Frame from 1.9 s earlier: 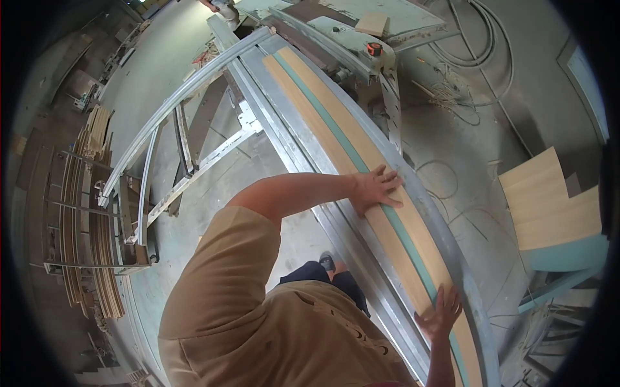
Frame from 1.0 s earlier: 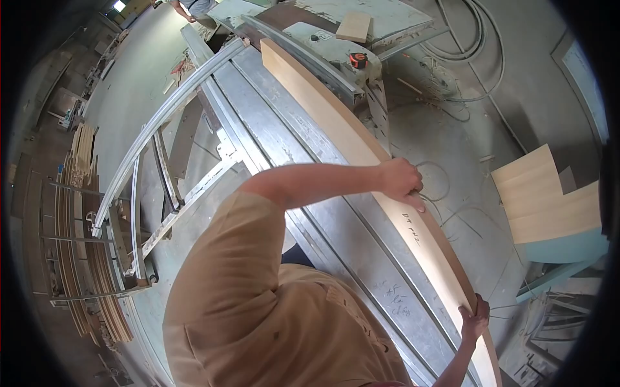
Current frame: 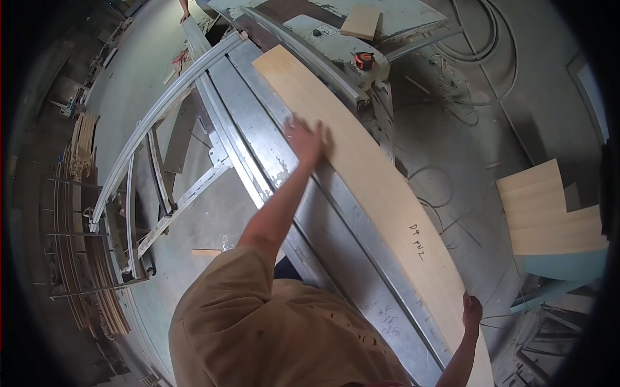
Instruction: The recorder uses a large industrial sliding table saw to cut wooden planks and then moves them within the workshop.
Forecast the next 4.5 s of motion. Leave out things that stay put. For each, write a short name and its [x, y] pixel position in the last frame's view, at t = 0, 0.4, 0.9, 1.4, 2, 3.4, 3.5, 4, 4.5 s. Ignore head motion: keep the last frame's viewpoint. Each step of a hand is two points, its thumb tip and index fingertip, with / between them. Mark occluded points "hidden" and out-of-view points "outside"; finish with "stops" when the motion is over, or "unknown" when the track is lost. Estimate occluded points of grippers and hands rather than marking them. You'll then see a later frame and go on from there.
long wooden plank with green stripe on one side: [383, 193] [376, 181] [374, 175] [354, 141] [350, 133] [329, 107] [329, 106] [327, 103] [325, 99]
left hand: [328, 126]/[302, 117] [323, 102]/[296, 96] [324, 99]/[297, 94] [331, 100]/[304, 95] [318, 81]/[291, 75] [299, 61]/[276, 58] [299, 60]/[275, 58] [296, 57]/[273, 55] [293, 54]/[271, 53]
right hand: [466, 298]/[467, 306] [467, 297]/[471, 309] [473, 295]/[474, 308] [360, 197]/[367, 174] [355, 184]/[362, 163] [333, 152]/[335, 127] [332, 150]/[334, 126] [328, 144]/[329, 120] [324, 138]/[326, 115]

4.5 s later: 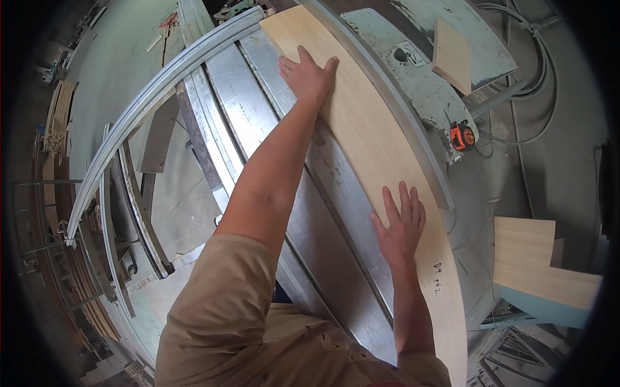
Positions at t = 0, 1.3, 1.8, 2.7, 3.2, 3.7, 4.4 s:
long wooden plank with green stripe on one side: [386, 160] [374, 151] [412, 195] [419, 223] [435, 256] [433, 274] [430, 277]
left hand: [337, 60]/[299, 48] [317, 60]/[285, 53] [365, 248]/[342, 215] [426, 218]/[390, 201] [421, 217]/[365, 202] [418, 209]/[362, 191] [419, 199]/[372, 177]
right hand: [375, 216]/[386, 189] [358, 189]/[366, 160] [342, 169]/[351, 138] [336, 157]/[346, 127] [427, 313]/[449, 292] [438, 353]/[455, 340] unknown

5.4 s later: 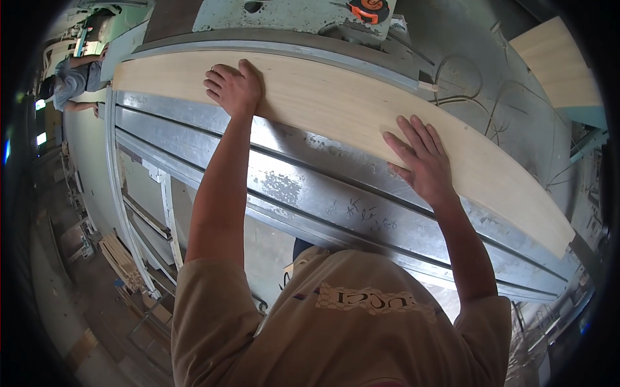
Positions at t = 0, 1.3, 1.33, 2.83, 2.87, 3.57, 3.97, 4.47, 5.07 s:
long wooden plank with green stripe on one side: [334, 104] [357, 108] [359, 108] [445, 153] [446, 153] [450, 156] [469, 170] [492, 180] [518, 198]
metal sliding saw table with crosscut frame: [310, 179] [310, 179] [310, 179] [371, 199] [372, 199] [374, 197] [391, 197] [413, 203] [434, 220]
left hand: [244, 61]/[217, 67] [238, 59]/[213, 67] [238, 59]/[213, 67] [343, 84]/[303, 81] [343, 84]/[303, 80] [340, 82]/[301, 79] [432, 127]/[396, 116] [484, 147]/[454, 136] [479, 143]/[451, 134]
right hand: [396, 166]/[389, 134] [388, 164]/[383, 133] [388, 164]/[382, 133] [494, 217]/[502, 198] [494, 217]/[502, 198] [494, 218]/[502, 199] [491, 210]/[499, 193] [495, 213]/[505, 195] [533, 239]/[542, 226]

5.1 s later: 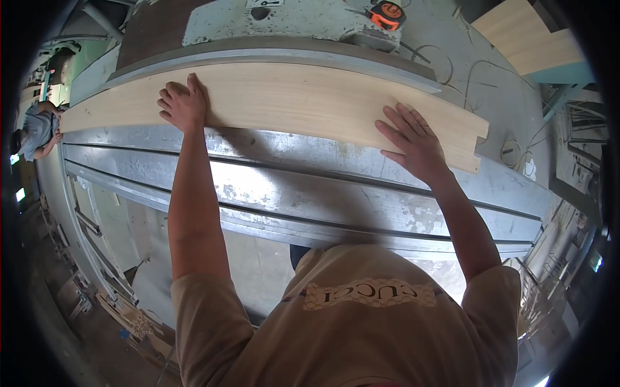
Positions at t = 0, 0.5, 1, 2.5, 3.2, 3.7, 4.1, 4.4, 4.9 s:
long wooden plank with green stripe on one side: [281, 99] [286, 99] [309, 93] [354, 106] [360, 103] [352, 100] stops
metal sliding saw table with crosscut frame: [300, 184] [307, 190] [344, 186] [384, 200] [394, 212] [390, 205] [393, 202] [392, 201] [395, 206]
left hand: [194, 76]/[171, 85] [192, 76]/[168, 85] [185, 76]/[166, 88] [301, 82]/[265, 92] [286, 78]/[261, 99] [288, 77]/[262, 95] [292, 80]/[256, 87] [295, 80]/[259, 87] [293, 78]/[264, 92]
right hand: [385, 153]/[379, 123] [384, 154]/[379, 125] [374, 149]/[367, 120] [419, 161]/[418, 139] [434, 154]/[436, 151] [424, 152]/[420, 140] [428, 153]/[424, 137] [430, 154]/[425, 139] [426, 152]/[420, 138]

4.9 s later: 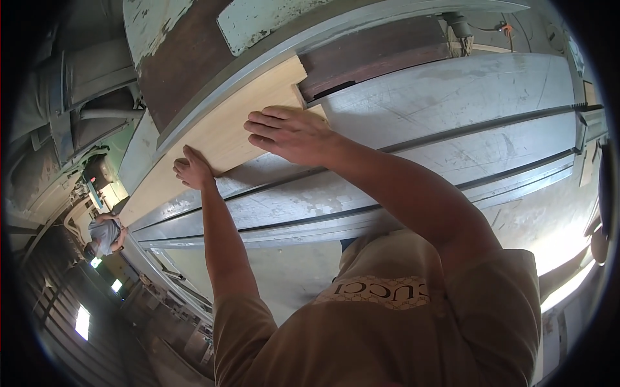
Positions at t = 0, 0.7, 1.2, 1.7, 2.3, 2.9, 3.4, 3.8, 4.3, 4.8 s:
long wooden plank with green stripe on one side: [213, 142] [206, 143] [209, 144] [209, 145] [208, 144] [209, 145] [210, 147] [210, 146] [207, 147] [185, 170]
metal sliding saw table with crosscut frame: [315, 189] [315, 193] [318, 193] [318, 194] [319, 194] [319, 196] [314, 191] [322, 181] [334, 172] [328, 197]
left hand: [186, 146]/[185, 162] [183, 150]/[182, 164] [183, 150]/[182, 165] [183, 150]/[183, 165] [182, 151]/[184, 165] [181, 152]/[183, 165] [183, 151]/[181, 163] [184, 147]/[177, 161] [184, 143]/[178, 157] [233, 157]/[211, 158]
right hand: [269, 143]/[255, 136] [266, 146]/[262, 139] [266, 146]/[264, 139] [267, 146]/[265, 140] [266, 146]/[266, 141] [264, 146]/[264, 142] [265, 146]/[262, 140] [267, 146]/[252, 136] [268, 143]/[258, 136] [438, 238]/[429, 228]

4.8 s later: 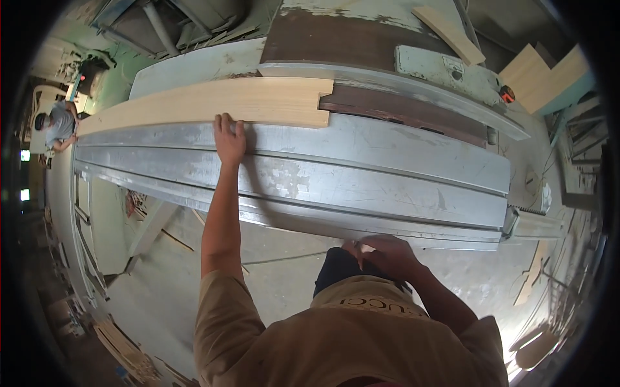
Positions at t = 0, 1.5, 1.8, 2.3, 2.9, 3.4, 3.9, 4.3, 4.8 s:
long wooden plank with green stripe on one side: [203, 103] [208, 110] [195, 132] [202, 155] [187, 154] [168, 154] [167, 151] [166, 146] [160, 153]
metal sliding saw table with crosscut frame: [295, 179] [266, 164] [267, 170] [244, 202] [244, 203] [200, 183] [197, 173] [199, 168] [186, 173]
left hand: [240, 122]/[224, 112] [211, 117]/[209, 95] [205, 144]/[198, 126] [212, 185]/[206, 155] [225, 188]/[216, 163] stops
right hand: [365, 254]/[360, 243] [357, 208]/[363, 216] [357, 208]/[363, 216] [361, 208]/[366, 213] [372, 208]/[377, 212] [378, 204]/[386, 210] [380, 198]/[388, 210] [382, 197]/[390, 210] [377, 201]/[385, 211]

